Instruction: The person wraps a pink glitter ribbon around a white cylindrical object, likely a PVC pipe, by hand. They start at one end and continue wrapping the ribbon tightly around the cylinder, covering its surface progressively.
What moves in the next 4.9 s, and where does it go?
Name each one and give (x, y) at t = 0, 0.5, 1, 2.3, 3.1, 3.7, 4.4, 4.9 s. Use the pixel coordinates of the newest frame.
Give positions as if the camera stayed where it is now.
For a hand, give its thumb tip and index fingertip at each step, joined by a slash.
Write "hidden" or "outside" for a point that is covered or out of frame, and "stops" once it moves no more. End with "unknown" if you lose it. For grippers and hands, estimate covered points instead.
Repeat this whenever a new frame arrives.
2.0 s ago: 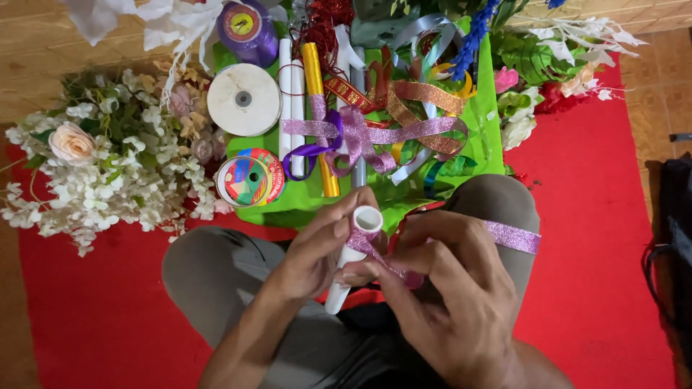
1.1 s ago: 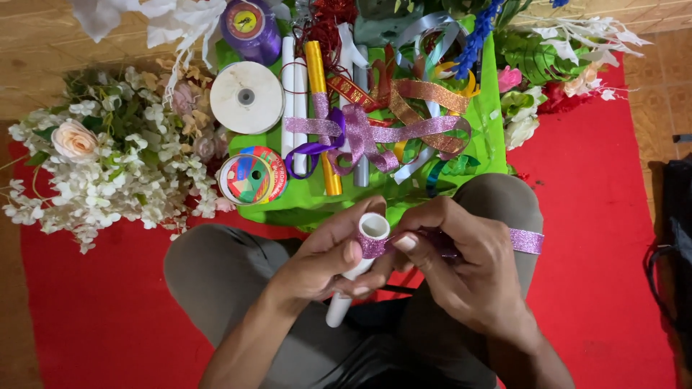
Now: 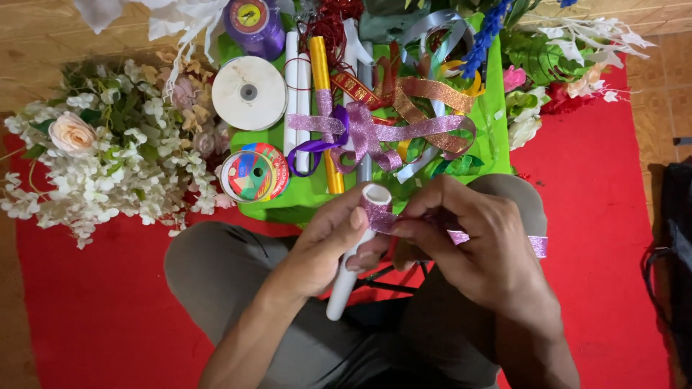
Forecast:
white plastic pipe: (355, 251) (353, 263) (351, 249) (349, 223) (350, 236) (351, 245) (359, 197) (362, 202)
pink glitter ribbon: (385, 223) (374, 224) (381, 219) (371, 199) (368, 204) (369, 217) (385, 170) (384, 175)
left hand: (365, 216)/(392, 215) (374, 240)/(412, 189) (373, 229)/(391, 213) (354, 186)/(348, 220) (346, 201)/(365, 235) (350, 208)/(410, 199) (374, 200)/(362, 168) (374, 202)/(369, 172)
right hand: (395, 226)/(412, 230) (388, 223)/(375, 194) (385, 229)/(378, 202) (381, 217)/(397, 221) (388, 212)/(389, 216) (379, 225)/(367, 208) (393, 186)/(407, 203) (397, 188)/(409, 211)

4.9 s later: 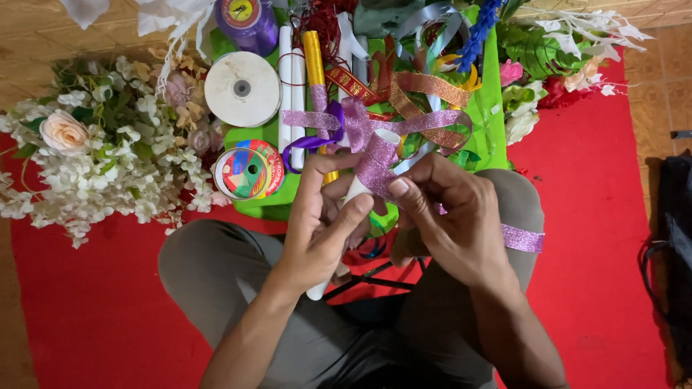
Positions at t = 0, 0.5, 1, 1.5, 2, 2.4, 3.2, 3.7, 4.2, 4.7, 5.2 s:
white plastic pipe: (355, 198) (352, 230) (353, 230) (351, 210) (344, 220) (344, 230) (353, 190) (358, 189) (360, 218) (363, 198) (351, 204)
pink glitter ribbon: (376, 171) (380, 175) (380, 180) (370, 167) (365, 183) (363, 192) (380, 149) (382, 155) (387, 168) (378, 156) (370, 159)
left hand: (367, 198)/(362, 167) (362, 206)/(363, 180) (357, 208)/(367, 189) (356, 181)/(378, 197) (351, 181)/(367, 177) (345, 187)/(366, 229) (364, 192)/(358, 166) (363, 190)/(356, 171) (359, 205)/(359, 190) (361, 180)/(373, 189) (352, 175)/(354, 190)
right hand: (389, 183)/(402, 207) (391, 183)/(394, 194) (390, 192)/(377, 190) (370, 186)/(385, 183) (377, 208)/(389, 220) (373, 202)/(381, 214) (385, 165)/(391, 168) (394, 178)/(406, 194) (396, 189)/(407, 175) (373, 176)/(378, 180) (375, 188)/(388, 205)

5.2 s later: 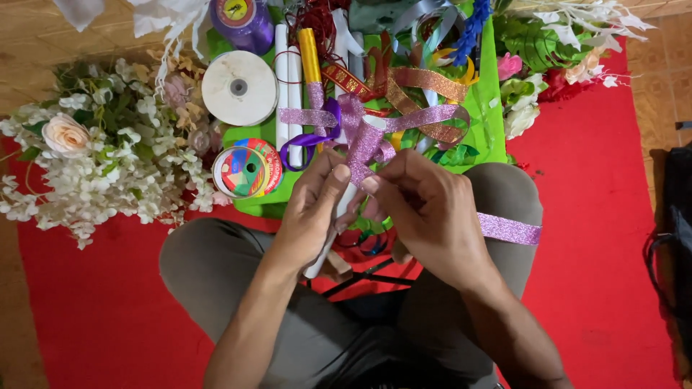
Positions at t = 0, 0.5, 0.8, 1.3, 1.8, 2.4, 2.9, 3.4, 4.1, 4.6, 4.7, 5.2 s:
white plastic pipe: (345, 199) (348, 211) (362, 177) (356, 178) (361, 191) (364, 179) (365, 179) (371, 185) (354, 187) (348, 188) (349, 190) (352, 196)
pink glitter ribbon: (362, 153) (369, 169) (392, 135) (383, 137) (385, 146) (395, 131) (388, 137) (395, 146) (366, 142) (357, 145) (359, 147) (360, 153)
left hand: (345, 169)/(348, 185) (349, 183)/(364, 176) (381, 190)/(362, 153) (368, 184)/(361, 160) (369, 200)/(357, 174) (373, 183)/(371, 160) (367, 189)/(359, 164) (370, 195)/(373, 164) (346, 162)/(363, 184) (339, 157)/(360, 165) (341, 162)/(362, 170) (345, 177)/(375, 153)
right hand: (368, 182)/(382, 199) (371, 190)/(366, 195) (384, 152)/(380, 159) (389, 166)/(405, 187) (387, 174)/(396, 159) (385, 157)/(394, 164) (388, 166)/(397, 179) (388, 174)/(388, 178) (367, 173)/(374, 175) (379, 179)/(383, 177) (379, 177)/(385, 177) (354, 189)/(346, 175)

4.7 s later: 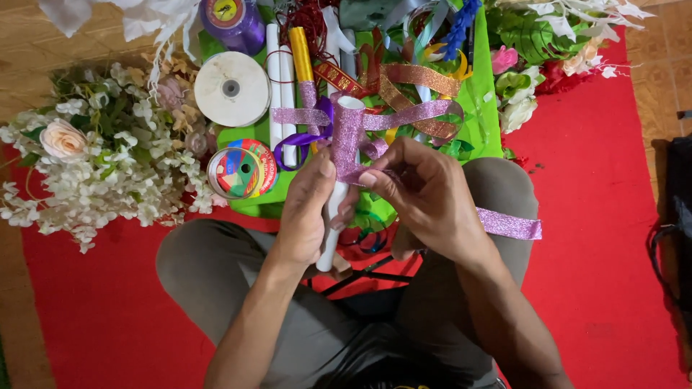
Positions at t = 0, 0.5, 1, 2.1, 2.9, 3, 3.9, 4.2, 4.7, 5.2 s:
white plastic pipe: (338, 188) (340, 194) (339, 188) (340, 198) (338, 193) (337, 193) (357, 171) (349, 169) (339, 165) (349, 176)
pink glitter ribbon: (347, 145) (346, 152) (343, 144) (345, 160) (348, 154) (350, 154) (384, 130) (372, 121) (354, 123) (365, 129)
left hand: (329, 161)/(351, 168) (333, 176)/(365, 151) (321, 158)/(350, 184) (321, 161)/(366, 198) (324, 165)/(344, 177) (324, 166)/(345, 177) (373, 191)/(344, 137) (355, 182)/(350, 151) (343, 180)/(329, 144) (345, 193)/(337, 157)
right hand: (368, 175)/(375, 175) (341, 187)/(333, 174) (349, 173)/(359, 170) (354, 185)/(350, 173) (350, 185)/(359, 188) (355, 187)/(361, 190) (368, 162)/(371, 157) (370, 161)/(370, 163) (369, 177)/(374, 187) (377, 168)/(379, 179)

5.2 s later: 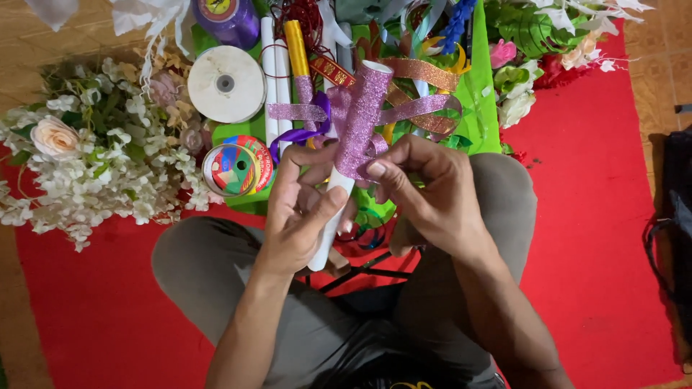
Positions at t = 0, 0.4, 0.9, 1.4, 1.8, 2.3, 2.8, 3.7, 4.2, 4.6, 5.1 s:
white plastic pipe: (346, 173) (351, 178) (342, 170) (323, 176) (327, 182) (335, 198) (337, 172) (347, 184) (344, 176) (340, 175) (337, 179)
pink glitter ribbon: (361, 124) (368, 130) (351, 123) (326, 135) (333, 145) (343, 163) (349, 125) (364, 140) (359, 132) (350, 131) (347, 132)
left hand: (341, 190)/(333, 153) (340, 190)/(342, 168) (329, 168)/(341, 174) (308, 171)/(340, 145) (310, 177)/(343, 154) (315, 174)/(370, 194) (335, 183)/(337, 162) (332, 191)/(348, 193) (327, 171)/(359, 179) (332, 174)/(346, 176) (315, 175)/(360, 158)
right hand: (374, 164)/(376, 176) (354, 176)/(352, 165) (349, 171)/(351, 155) (347, 199)/(356, 204) (352, 184)/(361, 196) (349, 193)/(340, 192) (356, 170)/(352, 161) (359, 183)/(368, 186) (351, 187)/(363, 186) (361, 178)/(364, 187) (352, 193)/(361, 189)

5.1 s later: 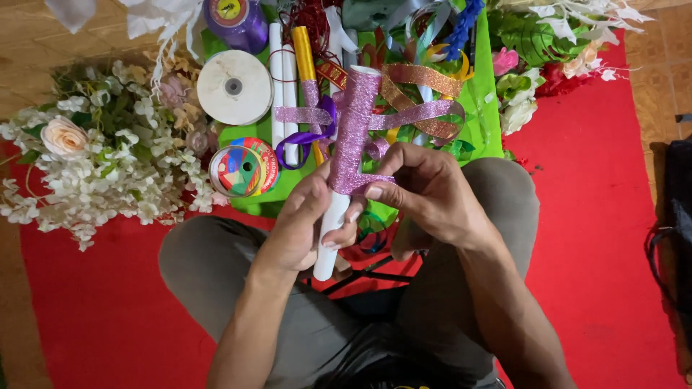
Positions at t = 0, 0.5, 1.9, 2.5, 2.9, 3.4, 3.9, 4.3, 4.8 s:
white plastic pipe: (343, 179) (344, 173) (343, 164) (348, 164) (350, 166) (346, 169) (347, 171) (342, 173) (355, 171)
pink glitter ribbon: (354, 134) (356, 134) (351, 120) (359, 122) (362, 123) (356, 131) (360, 134) (352, 132) (369, 129)
left hand: (322, 175)/(365, 160) (332, 177)/(350, 178) (331, 163)/(355, 182) (334, 166)/(356, 160) (335, 168)/(356, 165) (328, 172)/(359, 159) (331, 171)/(359, 166) (322, 171)/(364, 152) (346, 190)/(353, 178)
right hand: (358, 193)/(366, 189) (374, 179)/(380, 186) (344, 176)/(349, 167) (369, 175)/(372, 178) (370, 178)/(376, 183) (358, 221)/(371, 212) (376, 199)/(382, 196) (369, 197)/(374, 193) (359, 187)/(362, 182)

